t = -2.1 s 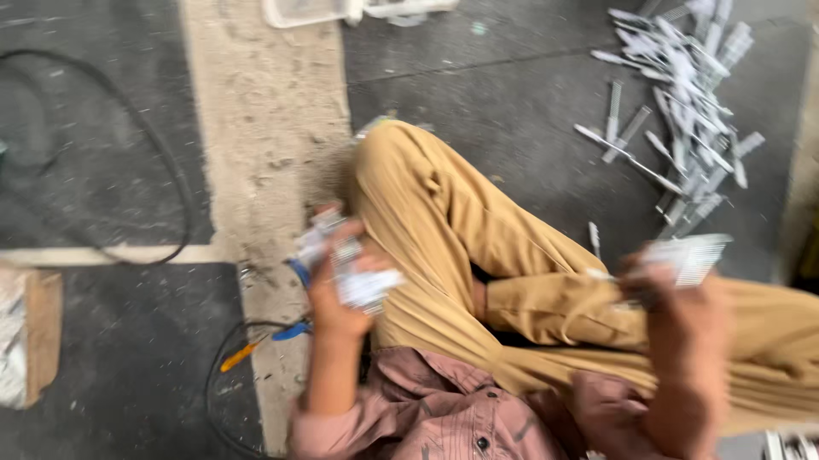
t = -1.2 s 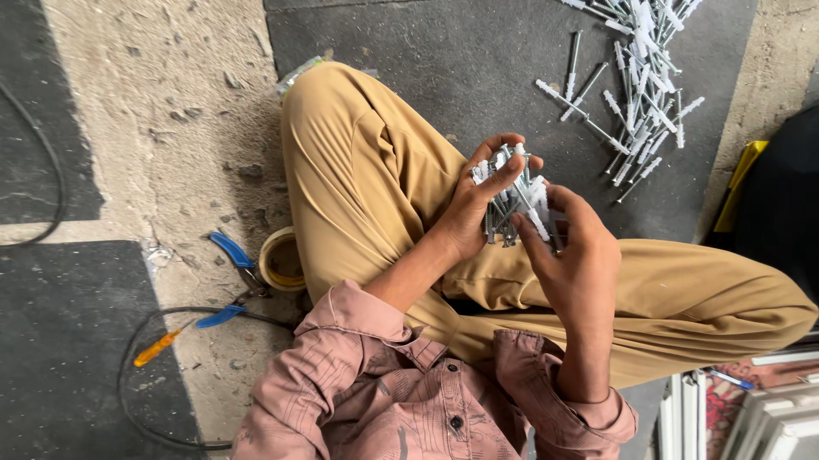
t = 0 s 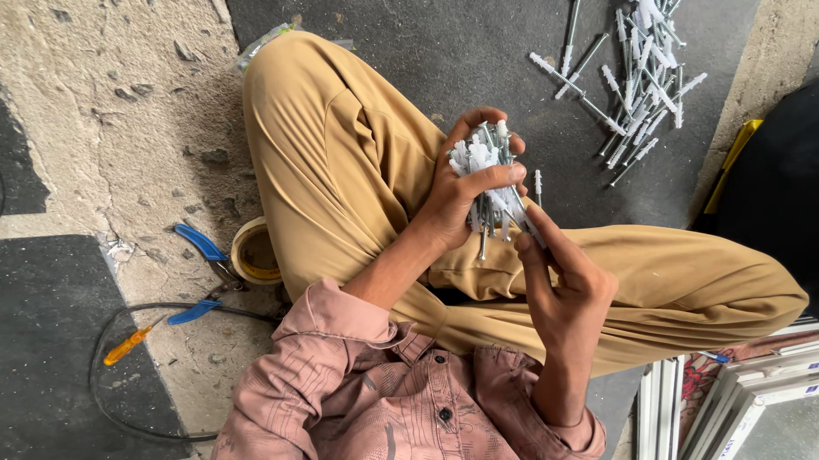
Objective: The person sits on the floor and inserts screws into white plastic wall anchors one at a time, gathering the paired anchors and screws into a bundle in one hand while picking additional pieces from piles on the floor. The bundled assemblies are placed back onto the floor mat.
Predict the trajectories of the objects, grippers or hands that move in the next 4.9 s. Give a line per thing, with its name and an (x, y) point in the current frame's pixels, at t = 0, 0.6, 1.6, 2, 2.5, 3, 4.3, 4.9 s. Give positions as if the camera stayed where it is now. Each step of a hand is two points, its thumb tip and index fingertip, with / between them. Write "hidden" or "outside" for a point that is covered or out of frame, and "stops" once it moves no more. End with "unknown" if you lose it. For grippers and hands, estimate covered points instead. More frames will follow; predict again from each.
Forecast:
bundle of screws with white wall anchors: (489, 179) (486, 171) (441, 146) (461, 152) (467, 163) (476, 164) (465, 172) (470, 167)
small handful of screws with white anchors: (522, 217) (550, 186) hidden hidden hidden hidden hidden hidden
screw with white wall anchor: (484, 234) (482, 235) (479, 223) (533, 195) hidden hidden hidden hidden
screw with white wall anchor: (537, 188) (537, 188) (537, 188) (537, 188) (537, 188) (553, 178) hidden hidden
few screws with white wall anchors: hidden hidden hidden hidden (637, 146) (637, 146) (614, 127) (630, 113)
left hand: (515, 173)/(504, 117) (499, 151)/(494, 104) (457, 134)/(432, 80) (465, 130)/(458, 84) (479, 157)/(472, 102) (458, 140)/(483, 99) (491, 168)/(483, 108) (501, 168)/(487, 107)
right hand: (522, 239)/(538, 207) (567, 222)/(584, 203) (517, 191)/(541, 174) (522, 211)/(542, 187) (525, 186)/(541, 179) (551, 199)/(567, 175) (599, 128)/(629, 136) (613, 123)/(629, 136)

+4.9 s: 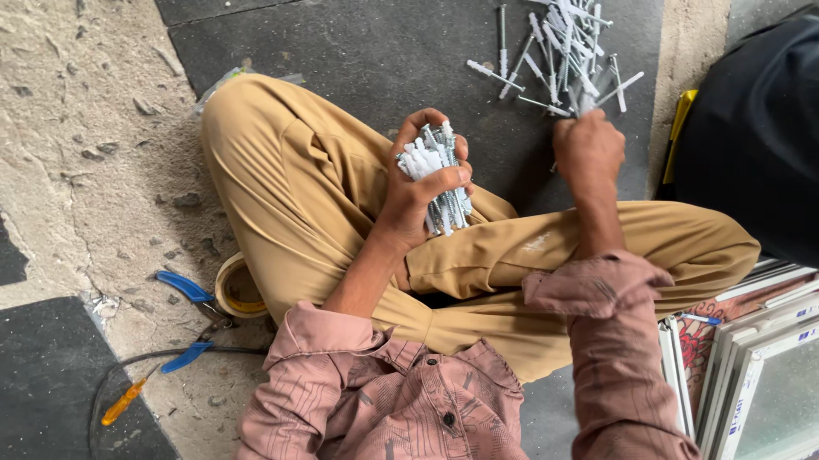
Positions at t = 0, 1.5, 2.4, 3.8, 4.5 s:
bundle of screws with white wall anchors: (436, 176) (453, 176) (458, 181) (444, 179) (452, 183)
few screws with white wall anchors: (582, 107) (486, 192) (493, 181) hidden hidden
left hand: (464, 173)/(444, 120) (475, 184)/(460, 119) (477, 197)/(478, 121) (440, 172)/(455, 104) (469, 190)/(472, 115)
right hand: (570, 119)/(587, 128) (487, 228)/(497, 206) (493, 233)/(502, 203) (487, 266)/(496, 260) (492, 220)/(504, 213)

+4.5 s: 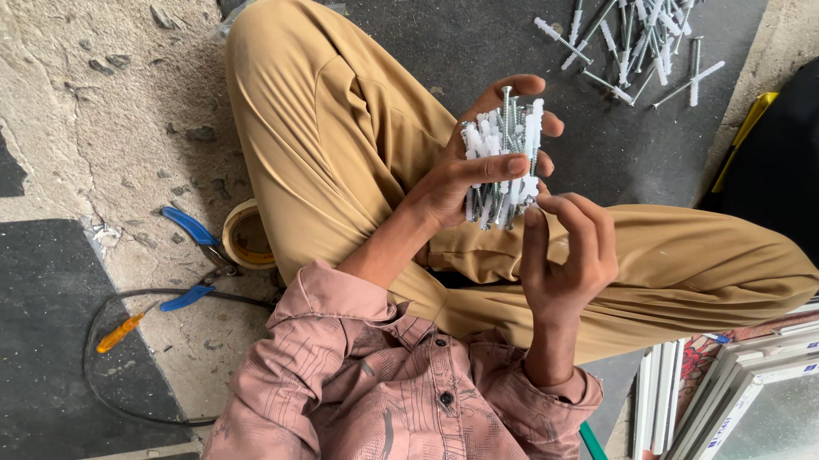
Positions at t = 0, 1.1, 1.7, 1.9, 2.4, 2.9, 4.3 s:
bundle of screws with white wall anchors: (502, 160) (497, 152) (505, 151) (502, 153) (508, 161) (521, 183) (461, 342)
left hand: (522, 171)/(537, 85) (522, 173)/(520, 76) (545, 177)/(530, 91) (537, 166)/(528, 95) (528, 173)/(543, 90) (551, 219)/(555, 134) (476, 379)/(487, 296)
right hand: (535, 207)/(551, 201) (535, 212)/(533, 202) (526, 194)/(515, 203) (532, 204)/(529, 217) (521, 199)/(541, 198) (607, 184)/(574, 133) (465, 396)/(483, 327)

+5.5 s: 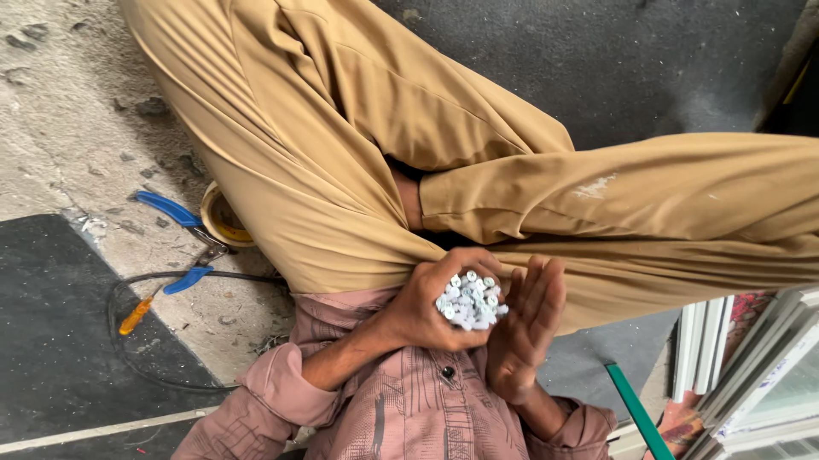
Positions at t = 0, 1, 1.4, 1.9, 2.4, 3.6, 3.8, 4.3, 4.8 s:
bundle of screws with white wall anchors: (470, 302) (442, 298) (442, 302) (455, 275) (452, 270) (468, 324) (467, 321) (452, 334) (459, 323)
left hand: (491, 330)/(494, 262) (462, 336)/(479, 244) (461, 342)/(479, 236) (474, 297)/(492, 199) (473, 287)/(490, 192) (493, 384)/(509, 266) (494, 370)/(501, 269) (483, 346)/(477, 284) (483, 344)/(450, 275)
right hand: (534, 365)/(566, 277) (480, 340)/(485, 294) (472, 375)/(472, 286) (494, 306)/(503, 278) (496, 305)/(505, 284) (492, 358)/(495, 308) (490, 350)/(505, 293) (434, 402)/(472, 322) (446, 381)/(469, 330)

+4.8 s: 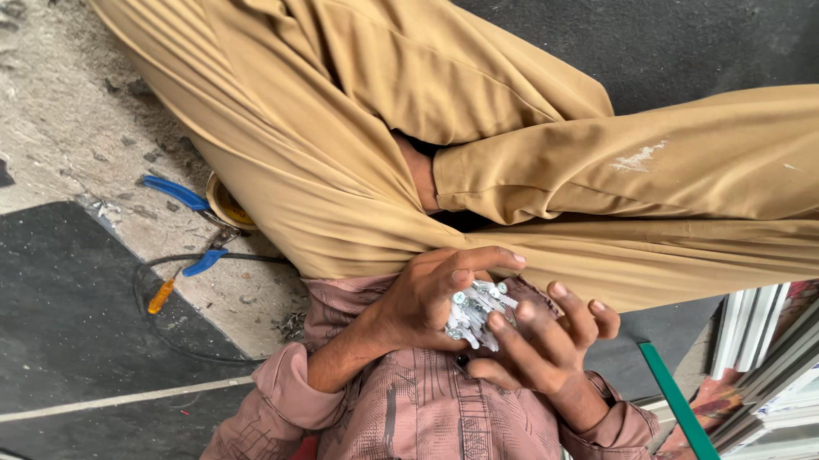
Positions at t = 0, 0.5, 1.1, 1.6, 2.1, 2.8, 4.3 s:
bundle of screws with white wall anchors: (479, 313) (481, 320) (465, 323) (460, 316) (468, 309) (460, 307) outside
left hand: (506, 332)/(467, 266) (500, 341)/(500, 280) (489, 346)/(488, 289) (479, 343)/(486, 277) (492, 355)/(468, 273) (489, 340)/(463, 261) outside
right hand: (466, 367)/(492, 314) (481, 377)/(506, 327) (468, 370)/(490, 347) (469, 344)/(480, 314) (476, 357)/(535, 319) (491, 327)/(504, 291) outside

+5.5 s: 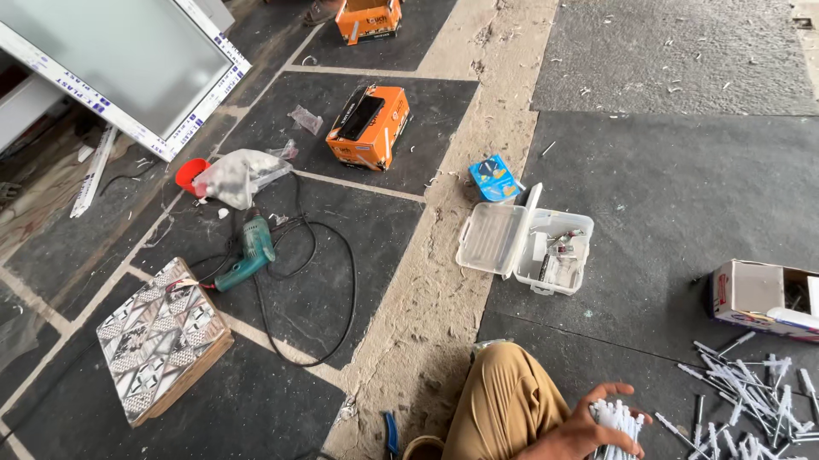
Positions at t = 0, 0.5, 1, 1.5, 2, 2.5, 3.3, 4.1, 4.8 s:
bundle of screws with white wall anchors: (617, 429) (613, 417) (615, 432) (600, 454) (604, 454) (615, 452) (611, 441) (609, 440) (604, 431)
few screws with white wall anchors: hidden hidden hidden outside outside (715, 455) hidden outside outside
left hand: (640, 446)/(640, 387) (648, 436)/(649, 428) (638, 441)/(637, 385) outside/(626, 402) outside/(629, 402) outside/(635, 407) (638, 448)/(627, 401) (632, 445)/(626, 397) (627, 435)/(618, 386)

